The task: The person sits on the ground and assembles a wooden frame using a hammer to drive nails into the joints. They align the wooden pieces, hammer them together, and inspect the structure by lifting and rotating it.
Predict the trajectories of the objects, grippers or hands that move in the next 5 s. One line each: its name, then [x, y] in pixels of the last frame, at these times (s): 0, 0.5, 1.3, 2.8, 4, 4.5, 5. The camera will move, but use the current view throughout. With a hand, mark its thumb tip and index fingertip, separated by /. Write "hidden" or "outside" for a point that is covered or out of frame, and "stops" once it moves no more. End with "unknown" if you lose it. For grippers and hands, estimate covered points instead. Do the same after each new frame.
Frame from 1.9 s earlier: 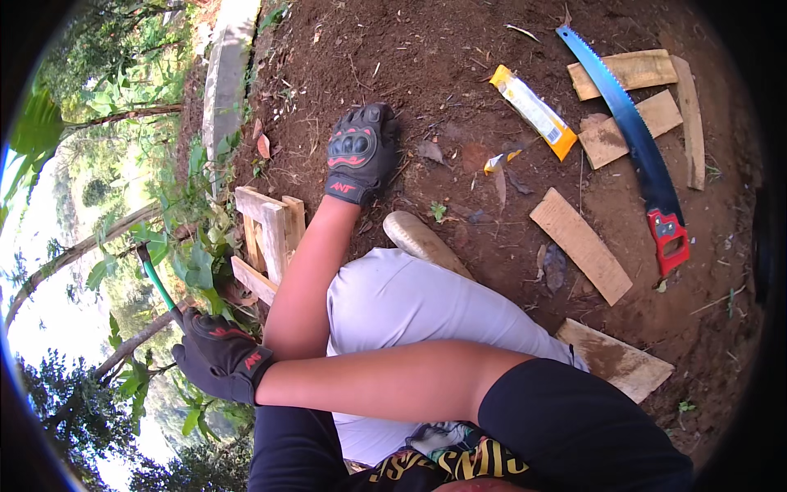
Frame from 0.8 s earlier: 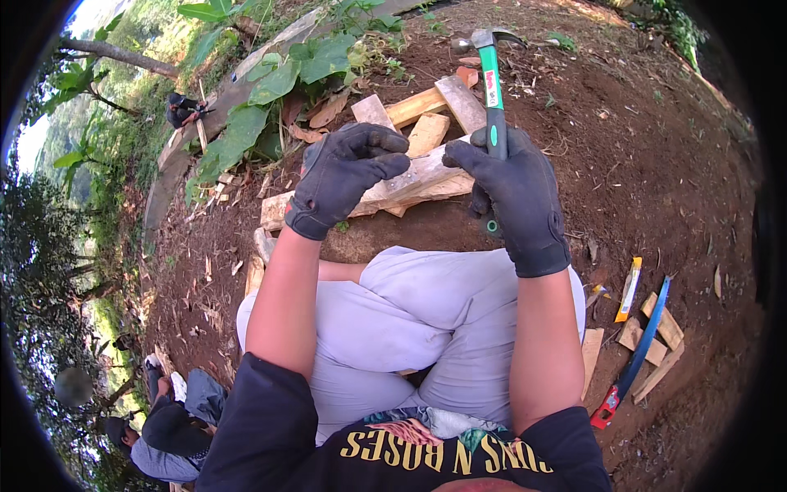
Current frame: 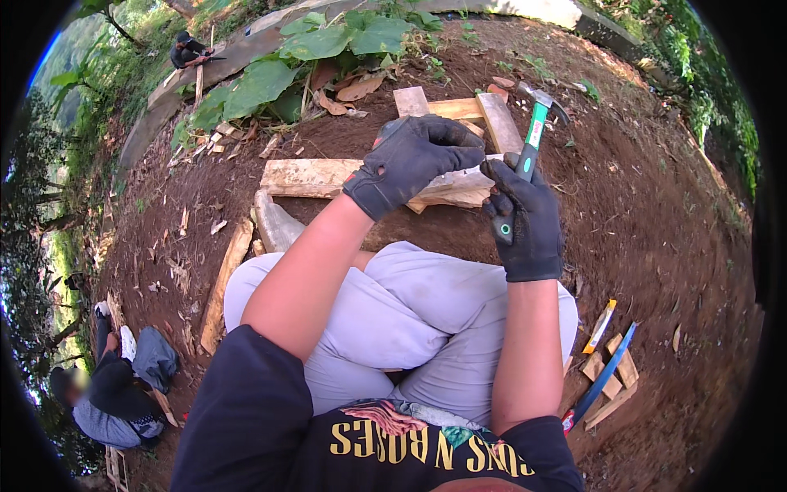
green-handled claw hammer: [532, 144] [526, 154] [523, 152] [517, 149] [460, 167] [443, 181] [457, 154]
small metal nail: [484, 160] [432, 143] [421, 146] [420, 146] [430, 154] [430, 157] [432, 160]
left hand: [481, 158]/[471, 146] [433, 147]/[425, 141] [417, 148]/[409, 145] [416, 149]/[408, 147] [429, 159]/[417, 153] stops
right hand: [502, 169]/[504, 154] [500, 165]/[497, 158] [500, 165]/[497, 163] [494, 168]/[491, 164] [462, 225]/[475, 223] stops

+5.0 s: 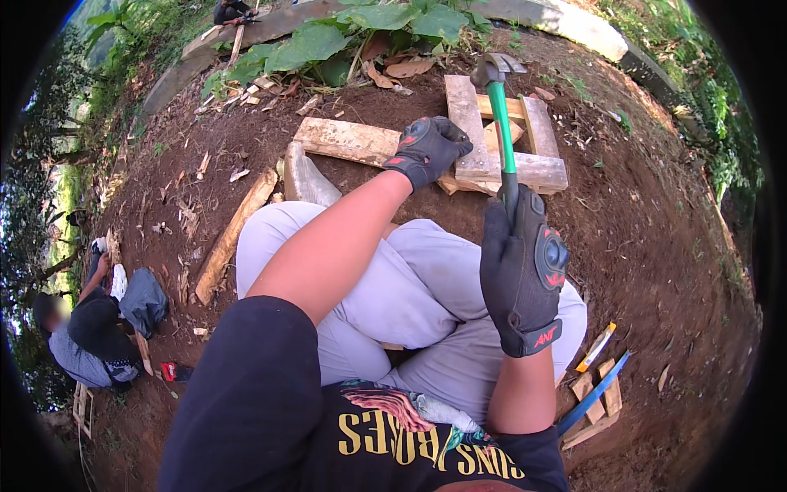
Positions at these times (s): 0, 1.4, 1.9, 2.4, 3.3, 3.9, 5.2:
green-handled claw hammer: [504, 138] [529, 185] [507, 138] [543, 129] [486, 170] [553, 135] [577, 157]
left hand: [470, 148]/[457, 142] [471, 160]/[451, 133] [474, 144]/[466, 142] [478, 147]/[467, 141] [475, 146]/[468, 142] [461, 144]/[464, 132] [475, 96]/[455, 108]
right hand: [494, 209]/[504, 209] [521, 232]/[526, 228] [501, 199]/[508, 188] [500, 200]/[507, 193] [486, 214]/[495, 212] [507, 196]/[514, 188] [513, 208]/[519, 201]

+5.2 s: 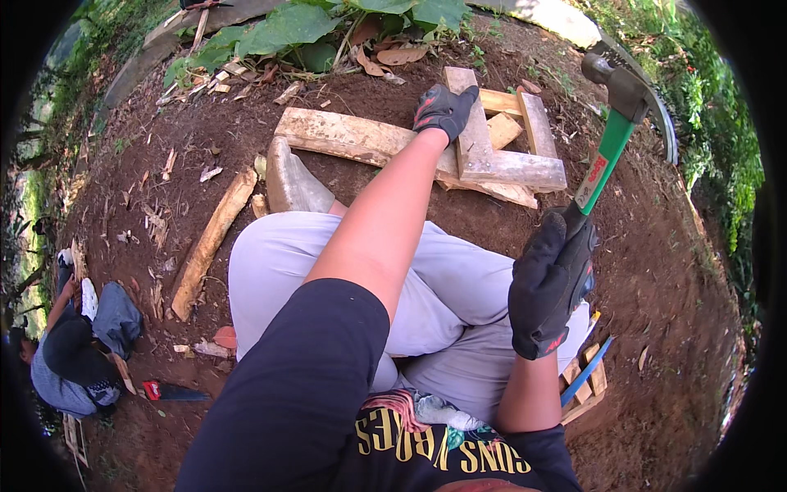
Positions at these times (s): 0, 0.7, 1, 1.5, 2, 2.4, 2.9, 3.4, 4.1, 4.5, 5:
green-handled claw hammer: [598, 175] [629, 180] [588, 168] [587, 185] [515, 175] [525, 164] [643, 199] [502, 182] [491, 176] [487, 186] [491, 183]
right hand: [535, 221]/[536, 211] [557, 219]/[553, 223] [539, 222]/[546, 213] [529, 230]/[540, 222] [515, 226]/[522, 228] [511, 222]/[521, 222] [537, 229]/[546, 221] [500, 226]/[510, 228] [503, 222]/[510, 223] [496, 224]/[502, 228] [492, 227]/[503, 237]

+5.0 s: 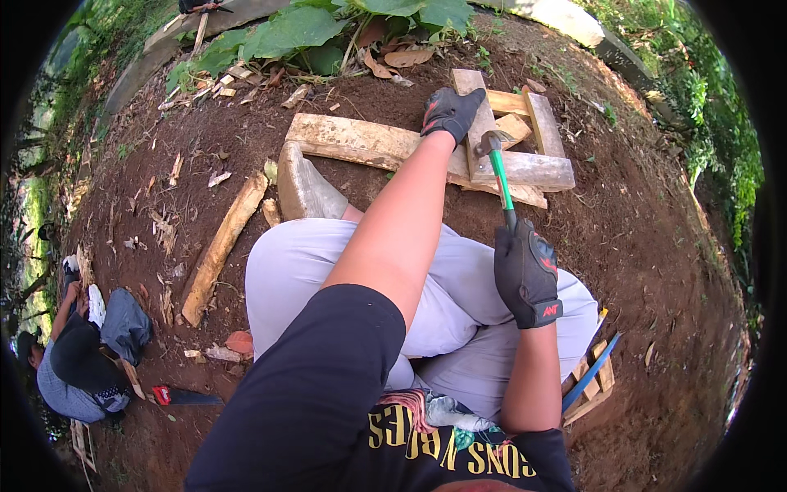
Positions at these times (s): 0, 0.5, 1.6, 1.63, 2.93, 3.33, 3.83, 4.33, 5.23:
green-handled claw hammer: [503, 184] [601, 139] [562, 134] [561, 133] [630, 266] [613, 290] [592, 316] [573, 337] [573, 337]
nailed wooden frame: [512, 132] [513, 137] [523, 146] [521, 149] [484, 169] [484, 169] [480, 163] [510, 155] [500, 159]
long weathered plank: [411, 150] [434, 158] [472, 134] [475, 135] [345, 182] [355, 184] [357, 179] [377, 185] [214, 201]
left hand: [482, 91]/[458, 99] [455, 103]/[429, 112] [484, 115]/[449, 108] [486, 115]/[450, 106] [407, 162]/[399, 153] [405, 160]/[398, 151] [405, 157]/[391, 151] [402, 142]/[379, 141] [374, 105]/[357, 75]
right hand: [505, 228]/[515, 238] [570, 160]/[573, 170] [548, 161]/[547, 166] [546, 162]/[544, 166] [613, 289]/[622, 279] [579, 323]/[585, 326] [446, 177]/[464, 195] [503, 129]/[501, 163] [472, 149]/[483, 177]

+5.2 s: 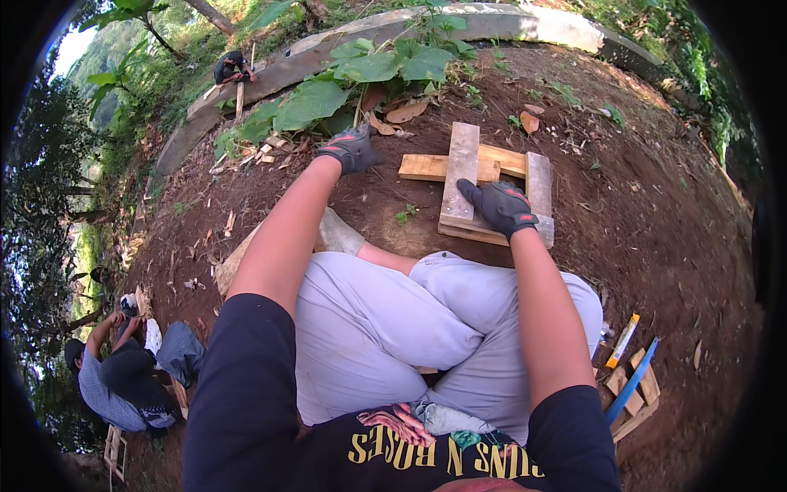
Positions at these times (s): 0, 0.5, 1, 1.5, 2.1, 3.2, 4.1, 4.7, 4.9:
nailed wooden frame: [497, 187] [491, 185] [455, 186] [454, 209] [544, 198] [550, 172] [524, 146] [484, 199] [479, 201]
short yellowish plank: [443, 169] [429, 155] [215, 220] [213, 341] [219, 261] [339, 202] [340, 198] [353, 197] [348, 195]
left hand: [382, 160]/[367, 136] [426, 179]/[408, 148] [229, 251]/[206, 236] [230, 362]/[217, 357] [246, 293]/[232, 280] [354, 228]/[320, 204] [347, 230]/[318, 206] [357, 227]/[325, 197] [353, 230]/[319, 197]
right hand: [462, 183]/[483, 206] [468, 169]/[478, 192] [465, 180]/[473, 183] [416, 239]/[438, 205] [561, 241]/[555, 207] [595, 236]/[579, 203] [532, 200]/[537, 169] [483, 231]/[490, 195] [466, 241]/[486, 195]

